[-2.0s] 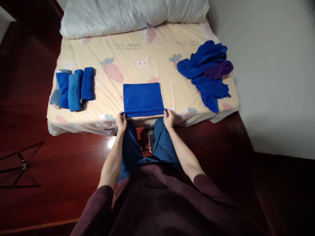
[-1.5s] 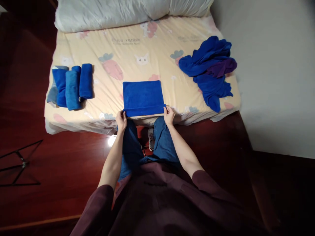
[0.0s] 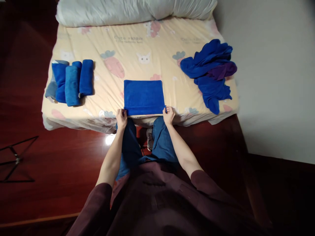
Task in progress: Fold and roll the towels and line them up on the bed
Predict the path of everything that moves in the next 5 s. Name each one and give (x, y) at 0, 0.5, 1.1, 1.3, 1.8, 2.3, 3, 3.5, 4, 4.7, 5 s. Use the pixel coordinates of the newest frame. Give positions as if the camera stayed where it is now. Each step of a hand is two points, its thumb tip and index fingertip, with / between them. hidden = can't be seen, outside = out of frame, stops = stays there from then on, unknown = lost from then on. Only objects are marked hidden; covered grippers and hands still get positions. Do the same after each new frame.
left hand: (125, 110)/(126, 112) (125, 111)/(126, 110) (131, 116)/(131, 106) (130, 115)/(131, 106) (124, 114)/(127, 106) (123, 118)/(127, 111) (122, 110)/(123, 110) (124, 110)/(125, 110) (130, 114)/(128, 104) (128, 113)/(128, 104) (127, 112)/(127, 105)
right hand: (165, 108)/(165, 107) (169, 107)/(166, 107) (163, 114)/(160, 107) (163, 112)/(160, 105) (166, 112)/(162, 105) (168, 116)/(163, 108) (167, 108)/(167, 105) (167, 109)/(166, 108) (164, 111)/(165, 104) stops

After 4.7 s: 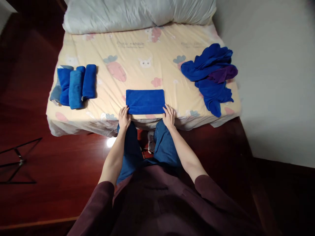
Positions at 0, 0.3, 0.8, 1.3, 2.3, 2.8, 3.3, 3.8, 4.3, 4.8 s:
blue towel: (145, 102) (146, 102) (146, 104) (144, 108) (144, 107) (144, 107) (144, 107) stops
left hand: (129, 115)/(130, 107) (128, 115)/(128, 108) (125, 113)/(125, 108) (122, 112)/(121, 108) (132, 116)/(129, 107) (131, 116)/(129, 107) (127, 117)/(129, 108) (125, 113)/(124, 108) (122, 110)/(123, 108) (121, 108)/(122, 109)
right hand: (165, 114)/(162, 108) (166, 114)/(163, 108) (166, 111)/(165, 107) (166, 110)/(166, 107) (161, 113)/(162, 106) (162, 114)/(161, 107) (164, 113)/(161, 107) (164, 110)/(164, 106) (165, 108)/(165, 104) (164, 106)/(167, 106)

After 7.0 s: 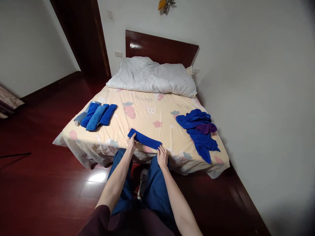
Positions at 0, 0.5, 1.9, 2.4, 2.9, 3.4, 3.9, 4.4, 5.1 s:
blue towel: (145, 140) (141, 130) (105, 116) (106, 116) (106, 113) (106, 116) stops
blue towel: (194, 118) (194, 118) (194, 118) (194, 118) (194, 118) (194, 118) (194, 118) (183, 127) (161, 143)
left hand: (136, 133)/(135, 134) (139, 123)/(138, 122) (105, 110)/(101, 106) (114, 125)/(115, 122) (108, 128)/(108, 128) (143, 141)/(144, 142) (148, 138)/(147, 140) (147, 139)/(147, 141) (147, 141)/(147, 144)
right hand: (158, 150)/(157, 147) (137, 141)/(140, 131) unknown

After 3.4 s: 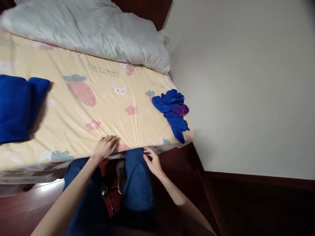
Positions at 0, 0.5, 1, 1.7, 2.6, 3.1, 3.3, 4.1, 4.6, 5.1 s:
blue towel: (169, 100) (169, 100) (160, 112) (141, 138) (130, 159) (126, 170) (118, 175) (118, 167) (133, 178) (143, 190)
left hand: (115, 143)/(115, 142) (121, 136)/(120, 138) (120, 136)/(119, 138) (122, 141)/(121, 144) (98, 212)/(97, 209) outside outside unknown
right hand: (145, 155)/(144, 148) (172, 107)/(174, 103) unknown

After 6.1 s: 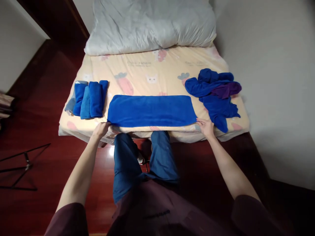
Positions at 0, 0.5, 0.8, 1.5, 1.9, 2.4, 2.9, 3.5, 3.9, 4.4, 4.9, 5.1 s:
left hand: (110, 125)/(112, 125) (107, 132)/(111, 131) (109, 121)/(113, 119) (117, 96)/(118, 94) (114, 93)/(112, 93) (136, 99)/(134, 93) (142, 103)/(141, 97) (125, 96)/(117, 92) (124, 117)/(118, 110) (118, 122)/(111, 116) (129, 156)/(124, 149) (131, 156)/(125, 148)
right hand: (197, 122)/(196, 121) (200, 130)/(195, 130) (192, 118)/(190, 115) (187, 98)/(188, 97) (188, 93)/(189, 92) (164, 94)/(165, 88) (157, 102)/(157, 95) (183, 95)/(187, 93) (183, 115)/(187, 108) (187, 116)/(193, 112) (162, 142)/(162, 135) (159, 147)/(161, 139)

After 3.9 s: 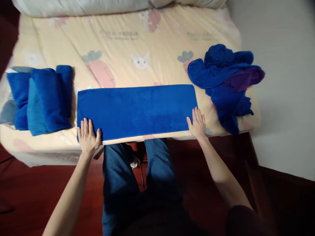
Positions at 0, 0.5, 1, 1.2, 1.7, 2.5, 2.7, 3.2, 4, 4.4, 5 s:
left hand: (102, 128)/(91, 117) (93, 136)/(81, 128) (116, 185)/(108, 173) (118, 185)/(108, 173) (126, 176)/(121, 165) (140, 145)/(140, 142) (138, 142)/(139, 141) (145, 141)/(145, 140) (143, 136)/(145, 134) (142, 138)/(144, 136) (142, 142)/(142, 141)
right hand: (185, 118)/(190, 108) (192, 120)/(198, 111) (159, 160)/(159, 148) (156, 166)/(158, 152) (152, 166)/(158, 151) (145, 168)/(148, 152) (150, 157)/(149, 151) (141, 87)/(144, 85) (137, 87)/(137, 85) (139, 83)/(136, 79) (140, 73)/(140, 70)

